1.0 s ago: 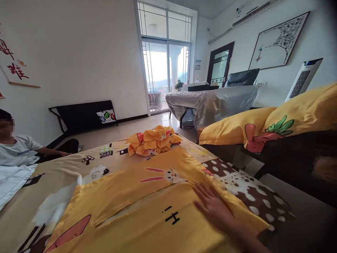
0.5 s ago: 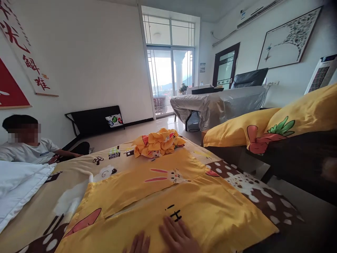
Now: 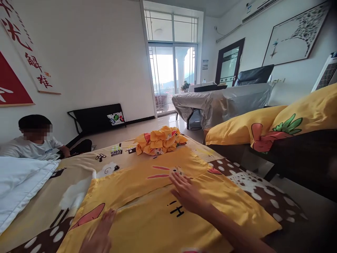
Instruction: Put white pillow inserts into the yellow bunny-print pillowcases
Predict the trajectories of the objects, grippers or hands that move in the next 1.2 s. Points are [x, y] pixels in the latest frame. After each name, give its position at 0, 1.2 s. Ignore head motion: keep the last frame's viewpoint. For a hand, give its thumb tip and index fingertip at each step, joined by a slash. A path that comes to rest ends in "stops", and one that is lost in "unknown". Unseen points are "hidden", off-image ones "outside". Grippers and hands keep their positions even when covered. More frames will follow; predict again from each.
left hand: [114, 226]/[118, 209] [94, 200]/[98, 192]
right hand: [171, 189]/[168, 177] [181, 156]/[182, 151]

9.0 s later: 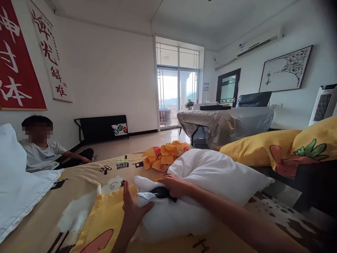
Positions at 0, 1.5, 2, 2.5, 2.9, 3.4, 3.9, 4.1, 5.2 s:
yellow bunny-print pillowcase: [153, 245] [153, 245] [170, 218] [169, 220] [167, 218] [167, 217] [162, 233] [137, 236] [108, 205]
white pillow insert: [203, 190] [209, 181] [210, 179] [211, 178] [211, 177] [215, 179] [221, 183] [213, 194] [202, 184]
left hand: [152, 201]/[129, 181] [142, 205]/[146, 199] [167, 238]/[172, 228] [168, 245]/outside [144, 229]/[153, 229] [148, 230]/[161, 217] [147, 208]/[150, 211] [142, 207]/[144, 210] [137, 198]/[141, 200]
right hand: [171, 194]/[158, 190] [182, 178]/[181, 174] unknown

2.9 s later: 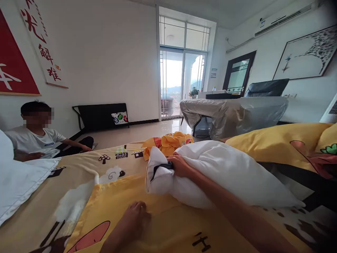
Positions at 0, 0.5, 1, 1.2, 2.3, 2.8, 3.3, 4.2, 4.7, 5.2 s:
yellow bunny-print pillowcase: [166, 221] [166, 221] [160, 240] [130, 243] [96, 208] [105, 219] outside hidden outside hidden
white pillow insert: [219, 174] [226, 180] [238, 190] [221, 195] [206, 181] [206, 181] [213, 182] [219, 193] [223, 200] [221, 208]
left hand: [141, 223]/[151, 224] [145, 224]/[160, 211] [145, 202]/[148, 204] [139, 201]/[142, 203] [134, 192]/[138, 194] [128, 228]/[136, 216] outside [157, 235]/[151, 244] outside [158, 230]/[159, 235]

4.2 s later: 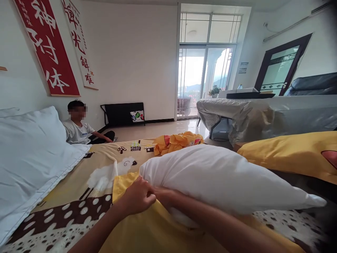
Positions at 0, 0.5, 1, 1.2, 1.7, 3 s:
yellow bunny-print pillowcase: [150, 228] [149, 250] [138, 246] [132, 228] [134, 236] [129, 236]
white pillow insert: [215, 188] [217, 194] [214, 201] [212, 200] [213, 201] [206, 204]
left hand: [152, 204]/[147, 207] [155, 229]/[151, 230] [154, 201]/[154, 205] [128, 248]/[136, 225] outside/[146, 247] outside/[115, 248]

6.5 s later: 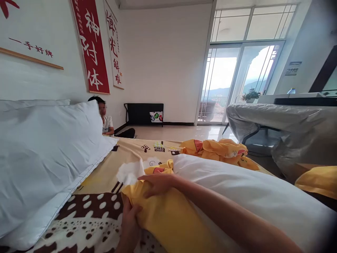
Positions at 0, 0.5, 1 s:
left hand: [142, 206]/[136, 190] [140, 199]/[136, 192] [141, 194]/[138, 191]
right hand: [148, 197]/[139, 182] [148, 185]/[149, 182] [147, 179]/[142, 180]

